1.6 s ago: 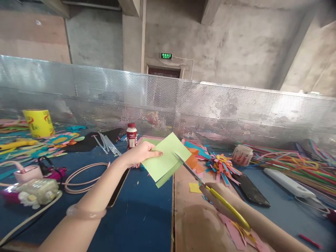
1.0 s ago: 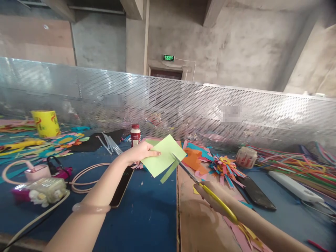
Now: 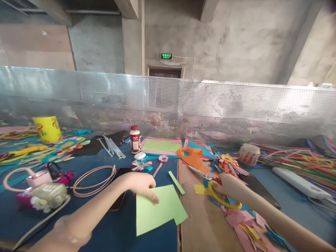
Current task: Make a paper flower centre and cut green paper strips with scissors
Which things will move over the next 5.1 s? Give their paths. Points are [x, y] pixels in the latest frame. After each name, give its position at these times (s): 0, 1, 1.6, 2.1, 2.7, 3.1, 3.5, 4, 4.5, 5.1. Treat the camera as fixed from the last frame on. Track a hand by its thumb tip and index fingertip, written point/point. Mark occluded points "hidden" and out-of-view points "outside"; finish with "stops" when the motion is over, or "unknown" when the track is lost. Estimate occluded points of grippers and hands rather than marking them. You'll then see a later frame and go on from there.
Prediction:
light green paper strip: [176, 182] [180, 177] [181, 166] [181, 166] [178, 173] [179, 175] [179, 174] [162, 153] [158, 148] [175, 177]
right hand: [214, 184]/[220, 188] [183, 184]/[181, 182] [182, 167]/[183, 169] [181, 168]/[183, 172] [181, 173]/[178, 170] [182, 173]/[177, 176] [182, 173]/[177, 169] [173, 166]/[172, 159] [168, 158]/[167, 160] [180, 176]/[181, 169]

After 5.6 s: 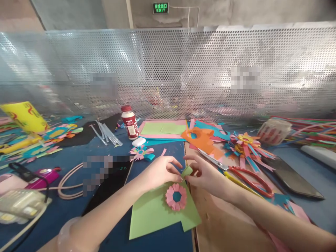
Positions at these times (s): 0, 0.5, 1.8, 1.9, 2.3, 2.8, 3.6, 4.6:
light green paper strip: [186, 172] [187, 174] [183, 180] [183, 180] [181, 172] [188, 171] [183, 161] [170, 165]
pink paper flower with blue centre: [176, 197] [176, 197] [175, 203] stops
left hand: [182, 180]/[182, 170] [183, 180]/[187, 168] [182, 185]/[187, 176] [182, 186]/[187, 177] [180, 172]/[183, 163] [188, 164]/[190, 164] [178, 170]/[181, 157] [164, 196]/[162, 181]
right hand: [188, 179]/[183, 160] [188, 184]/[182, 170] [185, 222]/[191, 222] [185, 223]/[189, 222] [188, 220]/[187, 220] [194, 161]/[188, 162] [195, 152]/[200, 158] [174, 210]/[175, 199]

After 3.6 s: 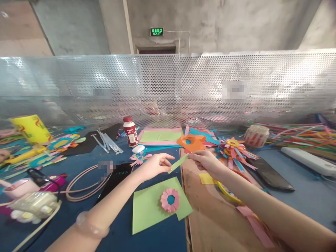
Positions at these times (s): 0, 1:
light green paper strip: [178, 163] [167, 167]
left hand: [173, 170]/[176, 160] [162, 194]/[161, 181]
right hand: [188, 154]/[193, 160] [171, 204]/[172, 196]

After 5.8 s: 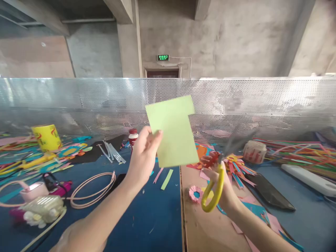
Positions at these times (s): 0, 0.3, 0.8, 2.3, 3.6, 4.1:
light green paper sheet: [173, 132] [173, 120] [177, 131] [177, 135] stops
scissors with yellow and red handles: [220, 160] [199, 170] [194, 176] [192, 178] stops
left hand: [163, 135]/[162, 138] [164, 124]/[160, 131] [168, 133]/[166, 138] [168, 137]/[166, 142] stops
right hand: [203, 170]/[204, 158] [193, 180]/[192, 176] [188, 186]/[185, 176] [188, 190]/[186, 184] [188, 189]/[187, 185] [190, 190]/[187, 186]

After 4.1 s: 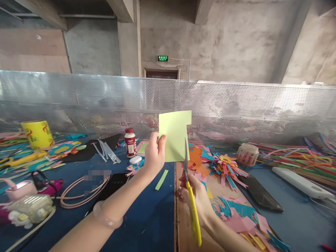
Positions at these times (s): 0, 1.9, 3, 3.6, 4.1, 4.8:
light green paper sheet: [174, 137] [177, 140] [180, 142] [179, 142] [177, 141] [159, 130]
scissors with yellow and red handles: [187, 180] [189, 178] [189, 177] [189, 177] [188, 176] [193, 196]
left hand: [165, 137]/[162, 143] [168, 139]/[164, 146] [169, 141]/[168, 146] [170, 141]/[168, 145] [169, 139]/[167, 143] [153, 125]/[151, 129]
right hand: [184, 191]/[181, 187] [182, 178]/[184, 186] [183, 179]/[184, 183] [183, 180]/[186, 186] [182, 179]/[184, 186] [194, 216]/[193, 216]

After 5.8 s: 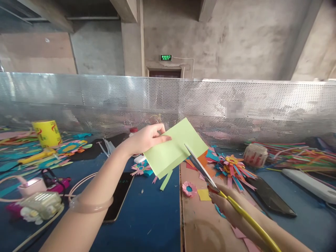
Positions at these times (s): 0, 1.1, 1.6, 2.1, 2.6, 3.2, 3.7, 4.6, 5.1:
light green paper sheet: [175, 147] [177, 151] [176, 150] [173, 150] [169, 147] [172, 139] [177, 145] [159, 128] [164, 132]
scissors with yellow and red handles: [216, 188] [213, 186] [210, 185] [203, 183] [197, 181] [207, 161] [201, 155] [180, 158] [194, 150]
light green paper strip: [172, 167] [174, 171] [174, 170] [172, 167] [167, 163] [176, 154] [178, 162] [172, 182] [172, 183]
left hand: [172, 138]/[162, 138] [176, 141]/[164, 142] [175, 141]/[165, 142] [173, 142]/[162, 143] [168, 140]/[160, 141] [168, 133]/[161, 137] [173, 140]/[167, 143] [154, 124]/[149, 130] [159, 132]/[159, 136]
right hand: [210, 192]/[217, 204] [207, 187]/[214, 200] [204, 187]/[208, 198] [198, 185]/[206, 197] [191, 186]/[195, 192] [190, 160]/[193, 157] [186, 153]/[191, 154] [173, 160]/[177, 169] [187, 161]/[190, 164]

